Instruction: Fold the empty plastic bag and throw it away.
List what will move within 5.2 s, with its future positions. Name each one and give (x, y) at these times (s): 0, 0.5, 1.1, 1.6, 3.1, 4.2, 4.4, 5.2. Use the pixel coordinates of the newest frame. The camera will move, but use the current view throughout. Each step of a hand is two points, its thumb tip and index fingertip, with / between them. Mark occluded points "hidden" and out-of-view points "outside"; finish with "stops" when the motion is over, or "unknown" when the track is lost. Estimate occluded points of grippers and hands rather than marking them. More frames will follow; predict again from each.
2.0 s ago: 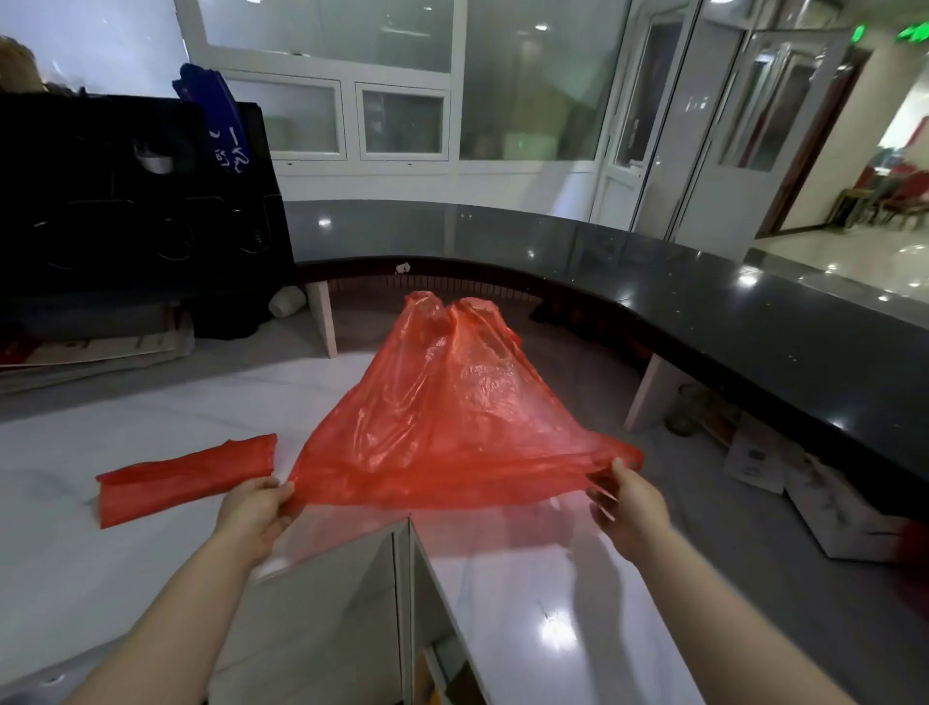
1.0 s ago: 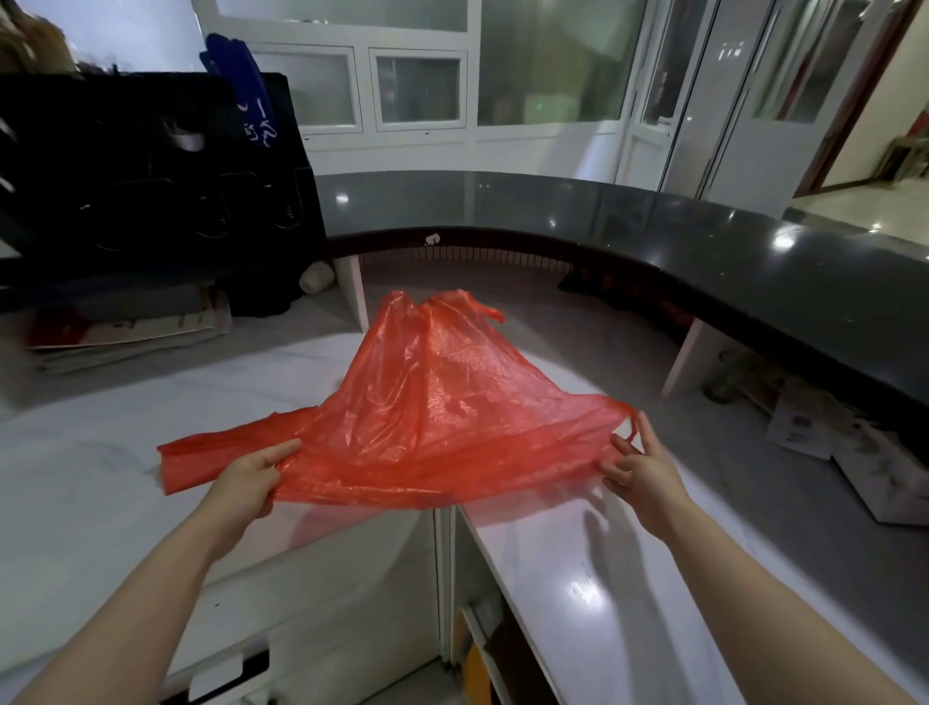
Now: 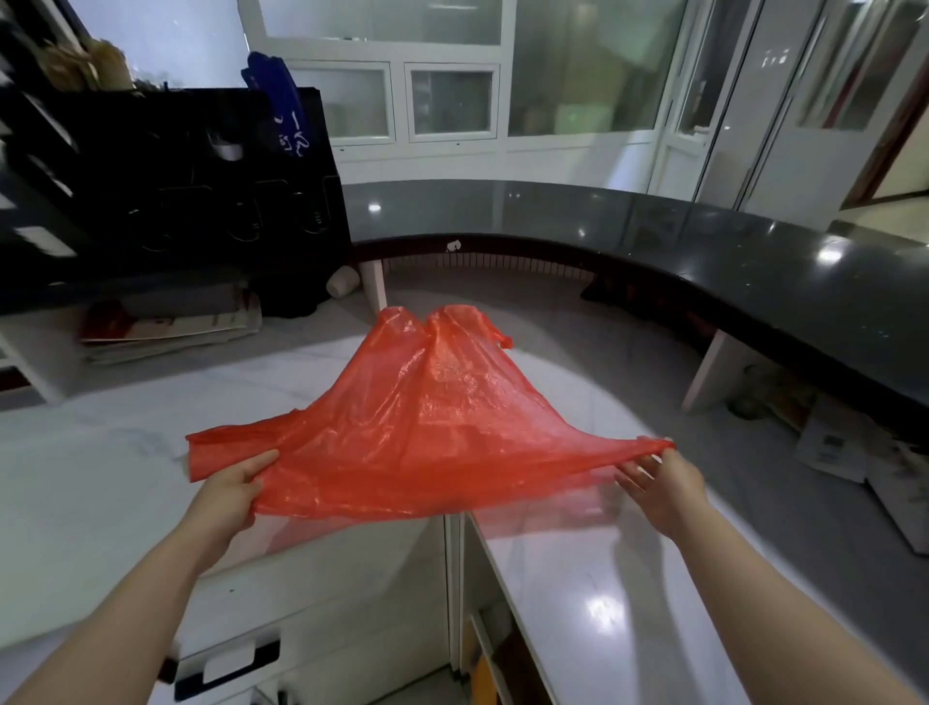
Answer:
large red plastic bag with handles: (433, 426) (440, 439) (424, 445) (446, 446) (445, 436) (427, 416) (431, 424) (441, 446)
left hand: (258, 480)/(274, 450) (307, 478)/(310, 448) (293, 451)/(308, 436) (374, 350)/(382, 332) (340, 340)/(350, 341) (360, 305)/(367, 311) (356, 305)/(364, 310) (333, 322)/(336, 327)
right hand: (653, 451)/(635, 440) (644, 480)/(654, 472) (526, 430)/(518, 420) (516, 374)/(525, 344) (607, 364)/(600, 360) (423, 333)/(434, 341) (463, 358)/(470, 351) (513, 379)/(510, 369)

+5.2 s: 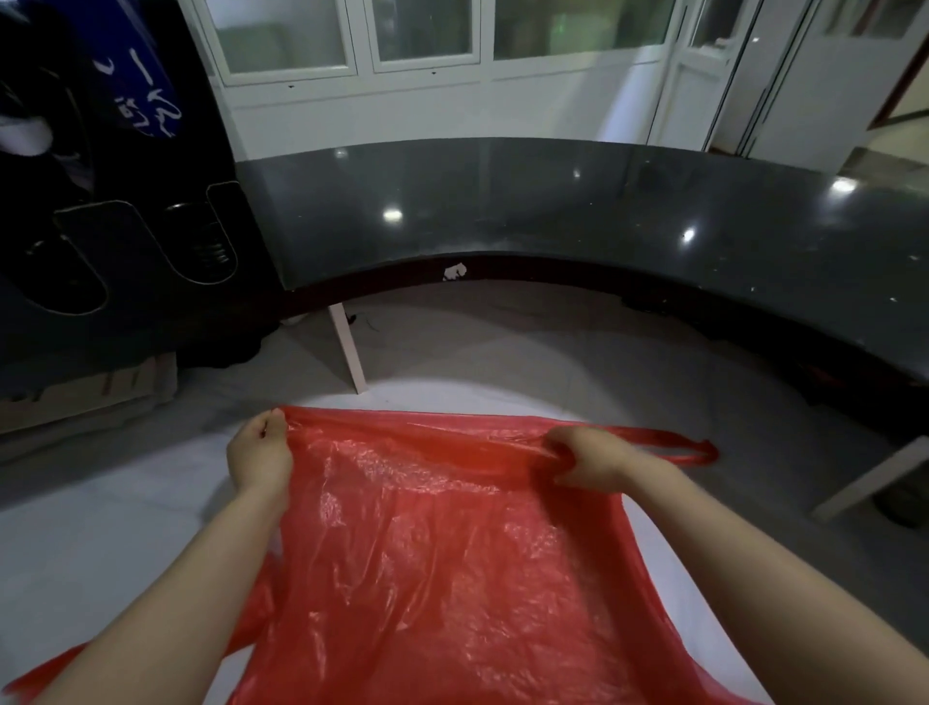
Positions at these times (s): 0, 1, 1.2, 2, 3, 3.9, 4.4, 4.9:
large red plastic bag with handles: (457, 611) (479, 616) (476, 618) (462, 601) (454, 592) (429, 595) (441, 589) (414, 631)
left hand: (272, 410)/(280, 410) (384, 468)/(363, 426) (383, 474)/(359, 428) (379, 474)/(363, 432) (332, 496)/(308, 441) (296, 605)/(291, 533) (326, 626)/(307, 546) outside/(296, 655)
right hand: (556, 476)/(547, 454) (580, 431)/(600, 440) (589, 431)/(606, 434) (484, 463)/(481, 428) (458, 497)/(478, 442) (442, 611)/(456, 555) (478, 629)/(511, 560) outside/(451, 687)

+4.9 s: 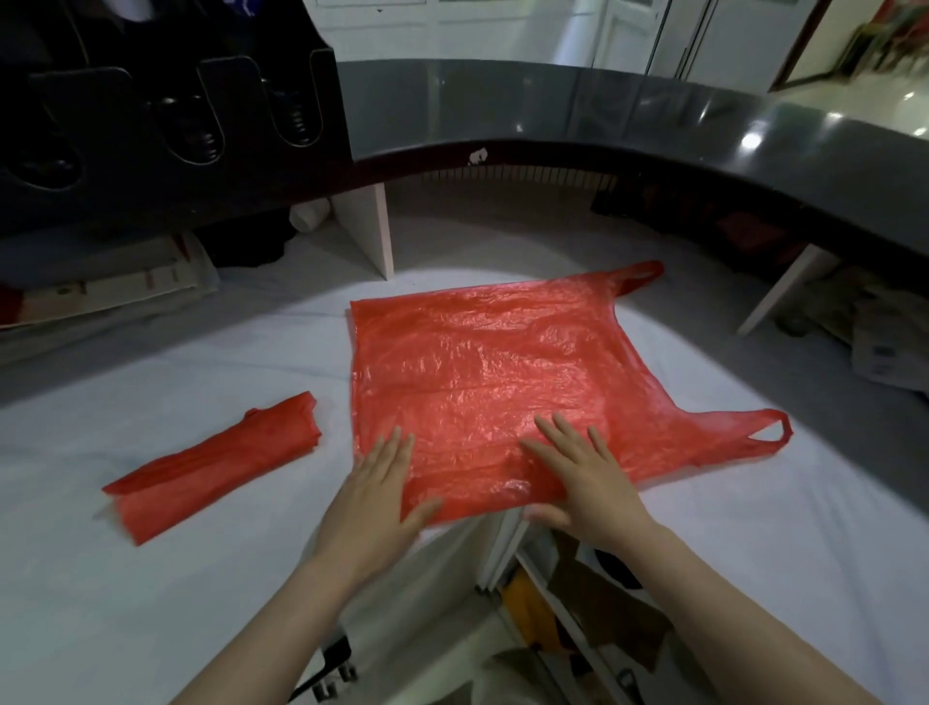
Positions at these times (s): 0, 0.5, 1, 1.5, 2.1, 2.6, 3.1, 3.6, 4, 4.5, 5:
large red plastic bag with handles: (493, 390) (502, 391) (513, 406) (519, 411) (529, 422) (530, 412) (521, 414) (547, 419) (535, 421) (558, 420) (535, 402)
left hand: (440, 494)/(405, 424) (404, 514)/(391, 463) (350, 533)/(392, 467) (390, 533)/(412, 461) (469, 564)/(461, 470) (453, 515)/(461, 458) (432, 517)/(439, 461) (656, 513)/(633, 449) (658, 493)/(633, 440) (634, 479)/(627, 423) (465, 489)/(419, 439)
right hand: (516, 506)/(517, 433) (572, 462)/(565, 447) (651, 476)/(642, 458) (694, 500)/(686, 481) (670, 552)/(653, 500) (602, 505)/(571, 456) (732, 542)/(709, 505) (714, 537)/(692, 467) (773, 544)/(779, 473) (652, 522)/(656, 448) (574, 518)/(577, 444)

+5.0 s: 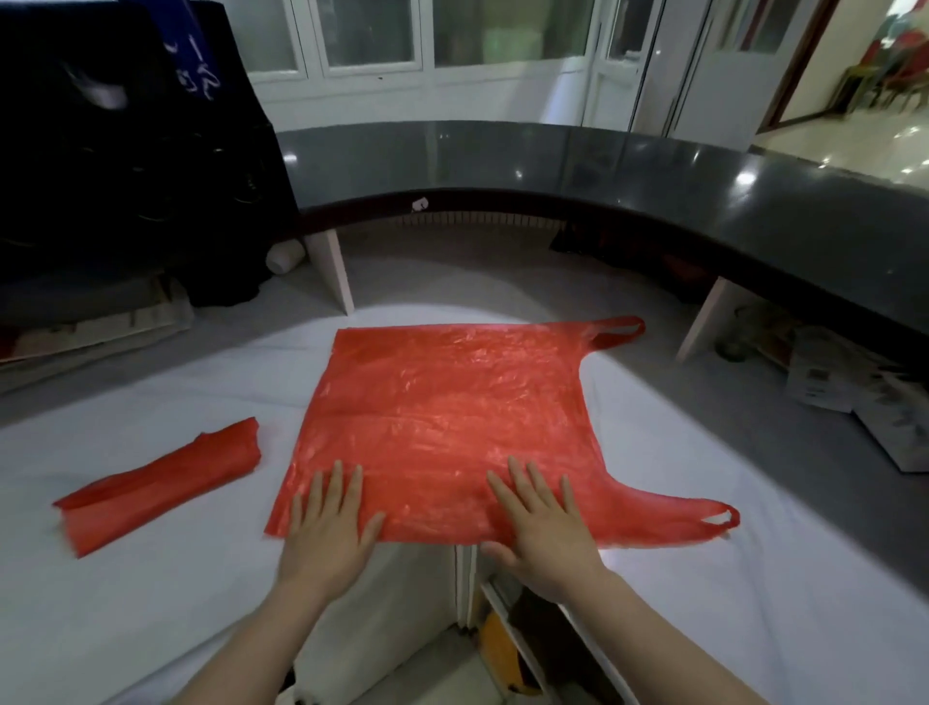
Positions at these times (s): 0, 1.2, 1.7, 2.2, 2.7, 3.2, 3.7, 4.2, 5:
large red plastic bag with handles: (450, 424) (417, 420) (439, 403) (405, 367) (429, 383) (429, 400) (427, 409) (421, 417) (424, 421)
left hand: (377, 506)/(344, 461) (292, 414)/(297, 426) (300, 363)/(310, 366) (261, 341)/(267, 361) (253, 367)/(285, 396) (287, 433)/(292, 456) (292, 463)/(279, 419) (293, 471)/(286, 421) (363, 437)/(326, 404)
right hand: (481, 536)/(489, 464) (557, 516)/(540, 499) (534, 478)/(557, 483) (526, 375)/(521, 375) (541, 386)/(543, 388) (551, 384)/(549, 398) (546, 401)/(564, 389) (540, 412)/(544, 396) (542, 414)/(546, 396)

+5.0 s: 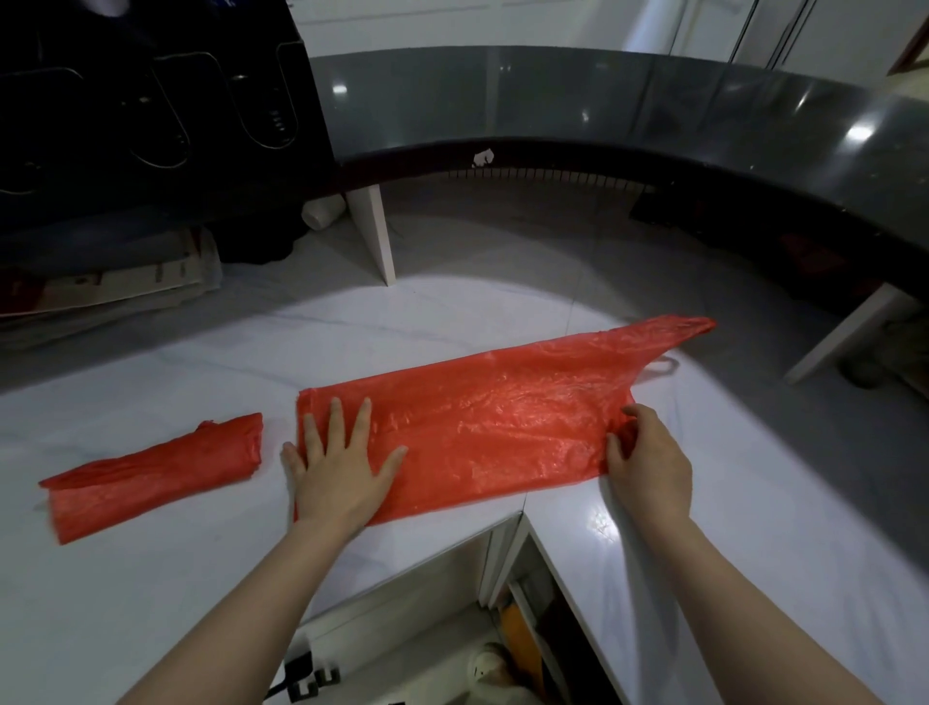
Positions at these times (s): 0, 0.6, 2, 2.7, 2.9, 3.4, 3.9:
left hand: (399, 442)/(360, 396) (308, 472)/(302, 490) (390, 449)/(363, 404) (391, 449)/(363, 404) (390, 449)/(362, 405) (390, 451)/(363, 406) (372, 438)/(354, 394)
right hand: (614, 433)/(621, 411) (616, 432)/(623, 408) (635, 424)/(649, 418) (646, 433)/(654, 410) (521, 436)/(533, 387) (473, 447)/(481, 399) (438, 406)/(435, 359)

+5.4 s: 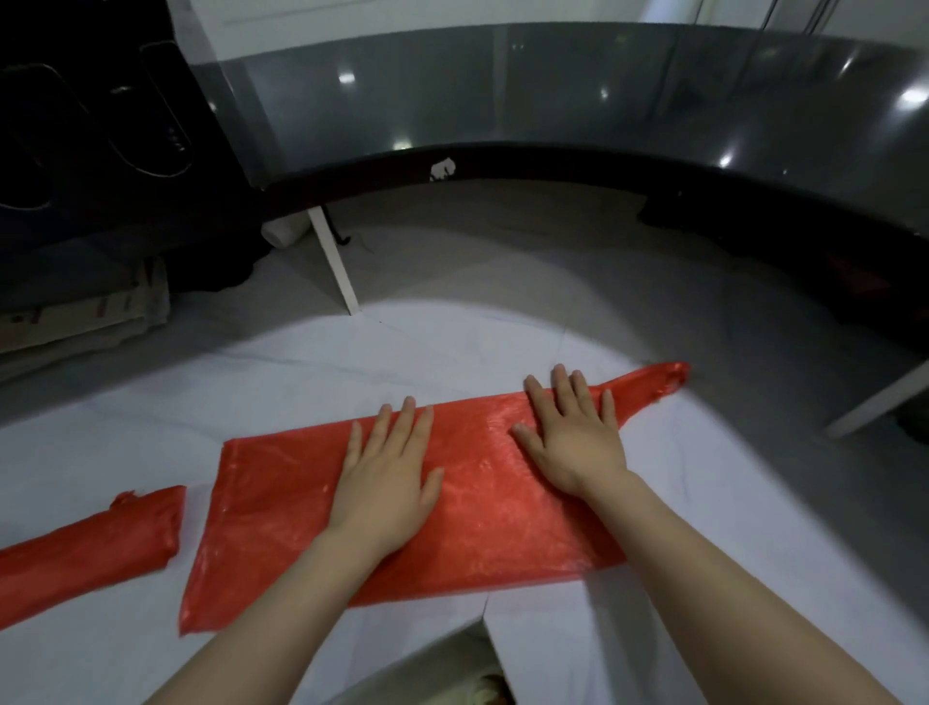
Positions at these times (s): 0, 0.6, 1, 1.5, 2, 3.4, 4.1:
large red plastic bag with handles: (428, 497) (432, 508) (428, 507) (431, 460) (379, 484) (439, 488) (469, 496)
left hand: (438, 463)/(425, 398) (468, 462)/(448, 409) (415, 446)/(395, 390) (338, 512)/(325, 457) (280, 583)/(272, 515) (397, 704)/(418, 615) (398, 627)/(410, 642)
right hand: (513, 420)/(530, 374) (591, 403)/(598, 369) (477, 522)/(495, 446) (377, 534)/(396, 461) (325, 633)/(368, 543) (543, 641)/(519, 570) (591, 586)/(583, 615)

